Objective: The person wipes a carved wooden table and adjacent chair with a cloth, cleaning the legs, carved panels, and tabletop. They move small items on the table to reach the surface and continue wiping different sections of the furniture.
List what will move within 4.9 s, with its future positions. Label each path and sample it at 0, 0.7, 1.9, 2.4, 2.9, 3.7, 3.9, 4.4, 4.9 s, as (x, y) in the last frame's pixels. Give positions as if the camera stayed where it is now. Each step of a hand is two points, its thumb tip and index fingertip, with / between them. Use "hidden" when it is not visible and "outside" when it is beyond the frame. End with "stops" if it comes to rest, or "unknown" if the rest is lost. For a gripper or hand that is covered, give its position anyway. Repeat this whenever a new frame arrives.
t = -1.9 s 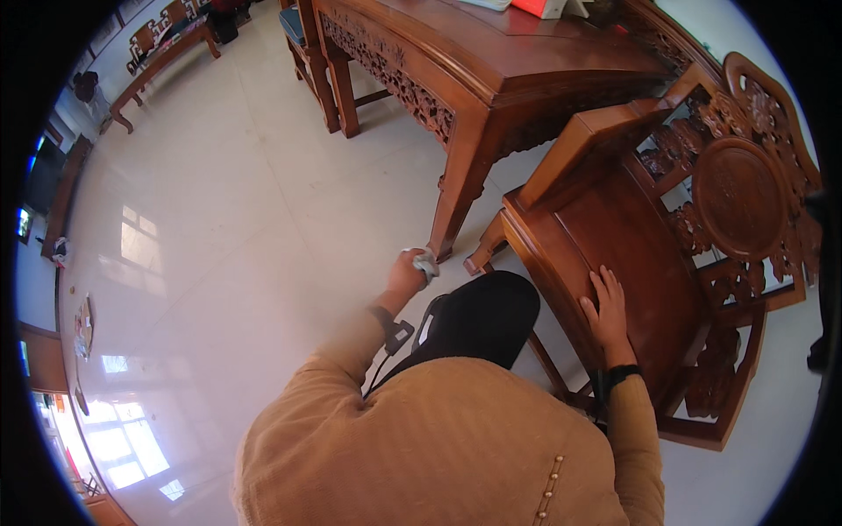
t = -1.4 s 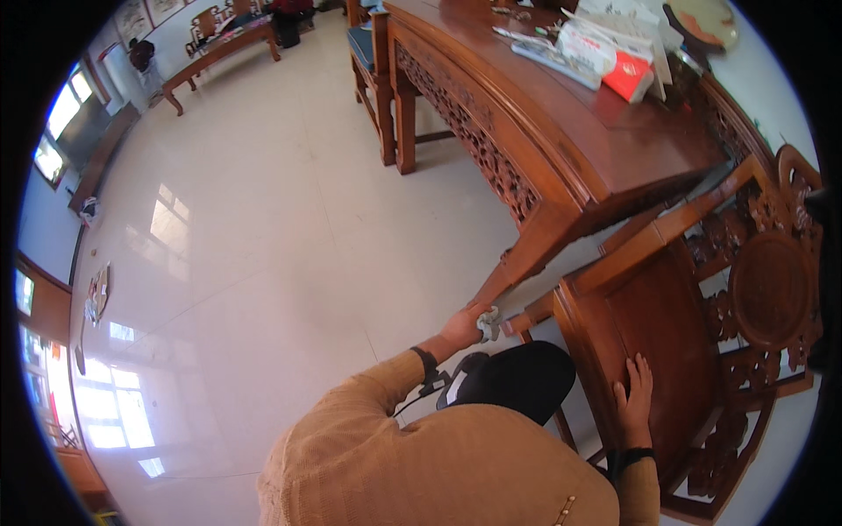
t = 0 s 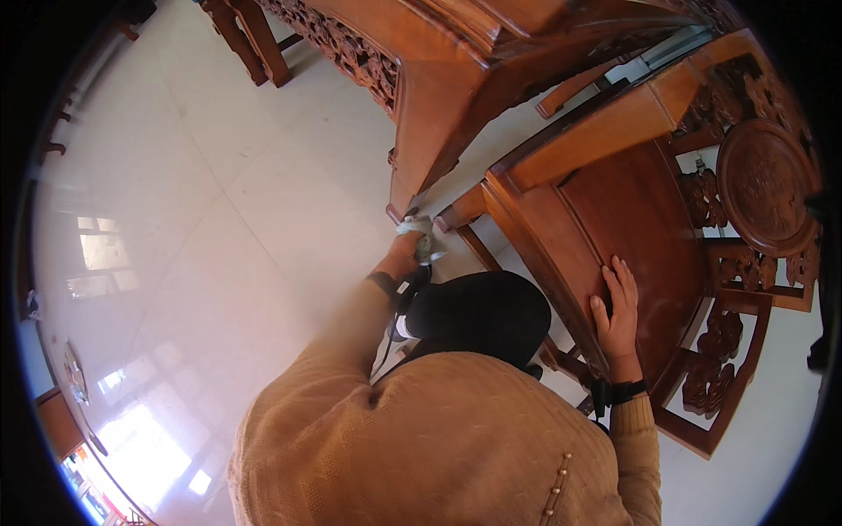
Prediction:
light blue cleaning cloth: (418, 233) (449, 218) (415, 231) (405, 233) (409, 194) (429, 186) (437, 170) (395, 123) (360, 116)
left hand: (423, 231)/(427, 228) (445, 233)/(436, 215) (408, 225)/(421, 219) (394, 223)/(403, 225) (410, 199)/(409, 211) (435, 191)/(431, 210) (442, 167)/(441, 191) (407, 102)/(403, 119) (341, 94)/(361, 100)
right hand: (595, 296)/(606, 268) (606, 297)/(614, 273) (619, 306)/(628, 279) unknown

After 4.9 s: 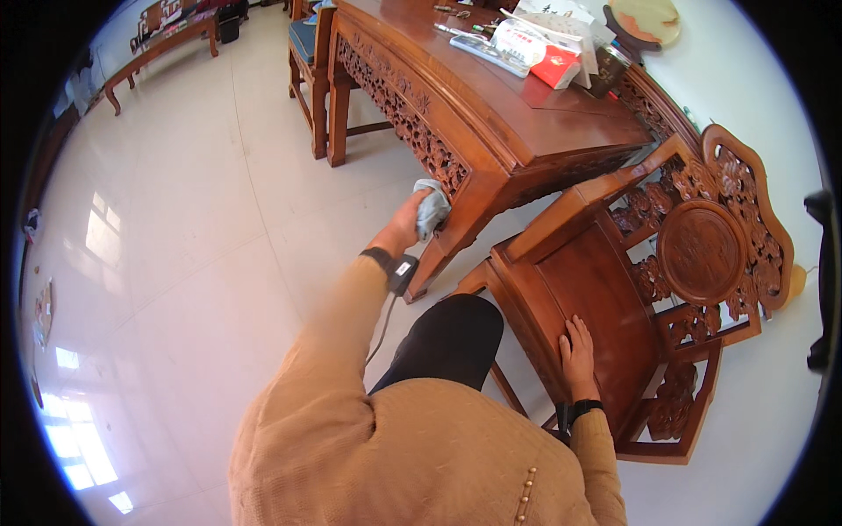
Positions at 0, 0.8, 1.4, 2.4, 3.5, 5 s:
light blue cleaning cloth: (432, 208) (459, 305) (579, 320) (496, 188) (507, 130) (453, 109)
left hand: (424, 190)/(435, 197) (427, 248)/(479, 270) (356, 252)/(385, 251) (382, 189)/(393, 195) (391, 182)/(397, 189) (377, 181)/(385, 183)
right hand: (564, 338)/(570, 322) (515, 309)/(498, 290) (650, 267)/(608, 239) (512, 197)/(536, 171) (523, 163)/(505, 139) (462, 131)/(449, 114)

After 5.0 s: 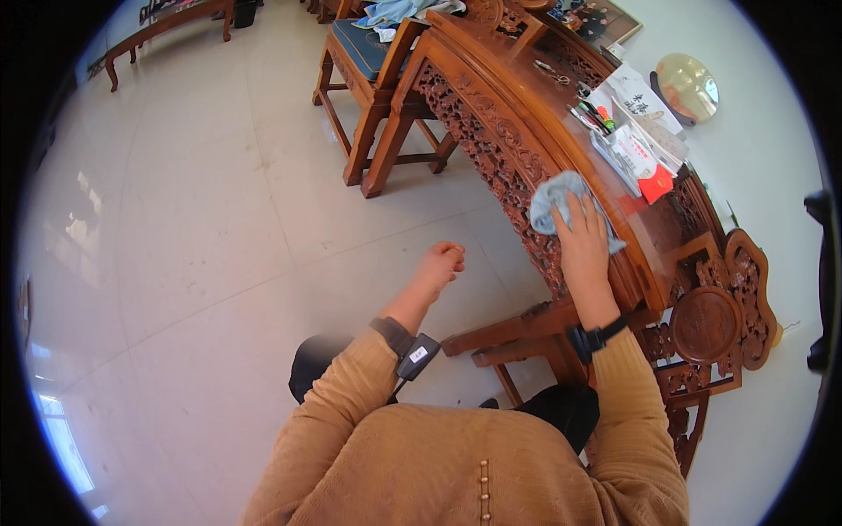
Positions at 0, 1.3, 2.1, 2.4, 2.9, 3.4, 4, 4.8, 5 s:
light blue cleaning cloth: (563, 204) (516, 183) (546, 232) (565, 311) (564, 299) (554, 331) (570, 291) (530, 353) (516, 328)
left hand: (460, 251)/(464, 251) (474, 251)/(476, 254) (457, 243)/(460, 246) (454, 244)/(457, 248) (447, 241)/(449, 243) (442, 242)/(446, 244) (438, 241)/(442, 243) (467, 252)/(470, 255) (474, 254)/(478, 257)
right hand: (568, 229)/(559, 209) (506, 207)/(502, 193) (537, 259)/(531, 243) (546, 333)/(543, 323) (544, 325)/(539, 314) (534, 339)/(531, 335) (567, 330)/(562, 318) (537, 354)/(536, 336) (506, 361)/(500, 344)

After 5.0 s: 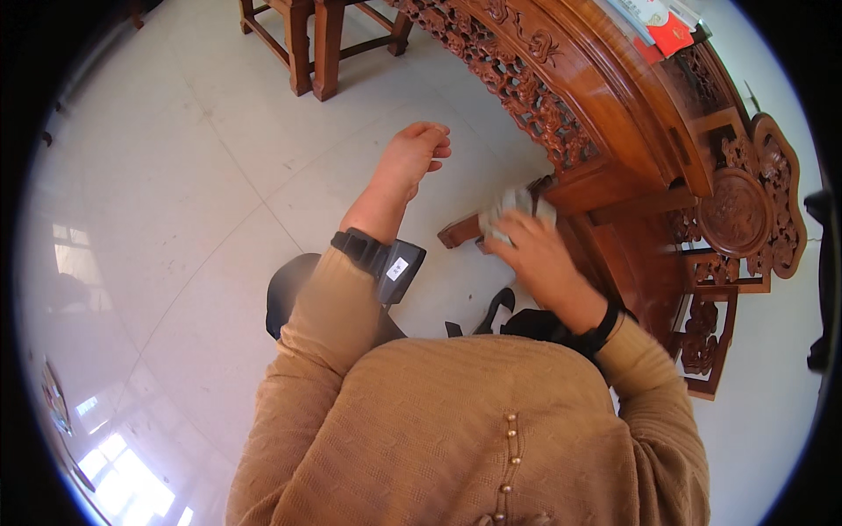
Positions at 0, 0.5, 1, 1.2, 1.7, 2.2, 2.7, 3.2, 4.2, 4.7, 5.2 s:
light blue cleaning cloth: (513, 214) (541, 186) (542, 186) (459, 251) (479, 152) (501, 65) outside outside (429, 1) outside outside
left hand: (439, 131)/(448, 133) (449, 134)/(457, 136) (400, 130)/(400, 132) (443, 183)/(431, 193) (462, 121)/(465, 105) (509, 69)/(479, 46) outside outside (480, 29)/outside outside outside
right hand: (508, 257)/(497, 237) (515, 217)/(504, 168) (506, 204)/(505, 187) (477, 236)/(466, 222) (702, 166)/(707, 135) (703, 148)/(698, 105) (674, 166)/(683, 111) (674, 161)/(684, 113) (676, 154)/(680, 108) (681, 161)/(689, 120) (678, 156)/(686, 116)

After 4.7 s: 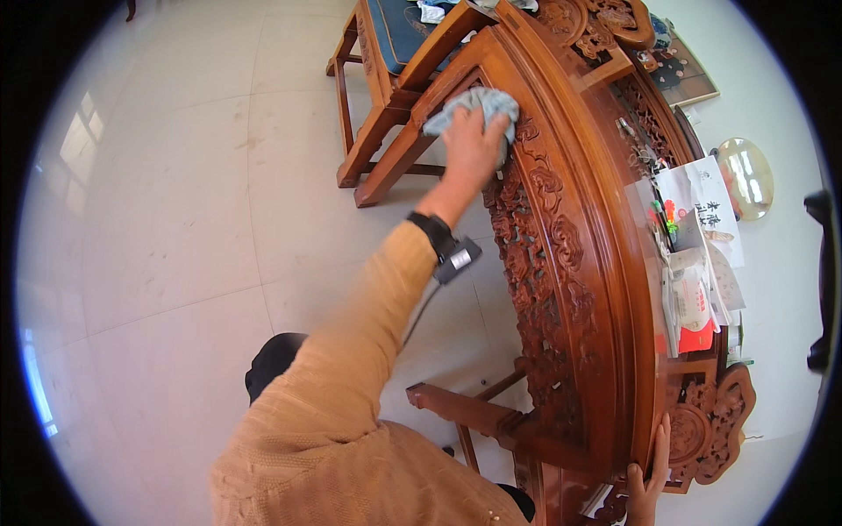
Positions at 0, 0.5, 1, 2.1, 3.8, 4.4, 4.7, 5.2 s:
light blue cleaning cloth: (479, 113) (461, 109) (446, 143) (451, 150) (477, 259) (476, 254) (477, 264) (485, 305)
left hand: (507, 124)/(491, 111) (485, 128)/(474, 113) (430, 122)/(453, 125) (457, 121)/(466, 137) (463, 216)/(485, 232) (480, 223)/(487, 240) (488, 226)/(499, 251) (474, 264)/(501, 275)

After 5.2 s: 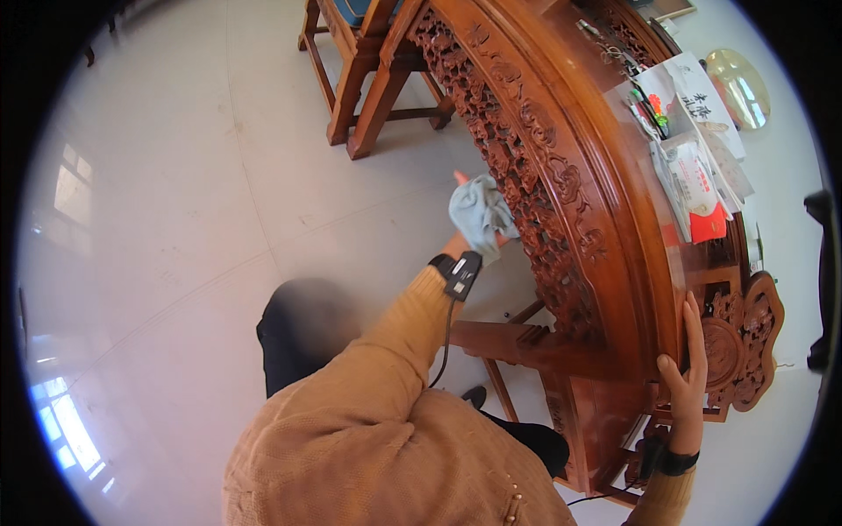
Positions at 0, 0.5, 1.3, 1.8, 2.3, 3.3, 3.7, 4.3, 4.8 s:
light blue cleaning cloth: (480, 214) (484, 195) (502, 247) (498, 229) (497, 267) (489, 305) (536, 321) (532, 322) (490, 297)
left hand: (462, 177)/(490, 181) (477, 163)/(514, 148) (477, 198)/(522, 210) (502, 191)/(539, 208) (505, 233)/(526, 246) (506, 283)/(513, 299) (569, 273)/(587, 288) (552, 310)/(553, 328) (506, 253)/(526, 278)

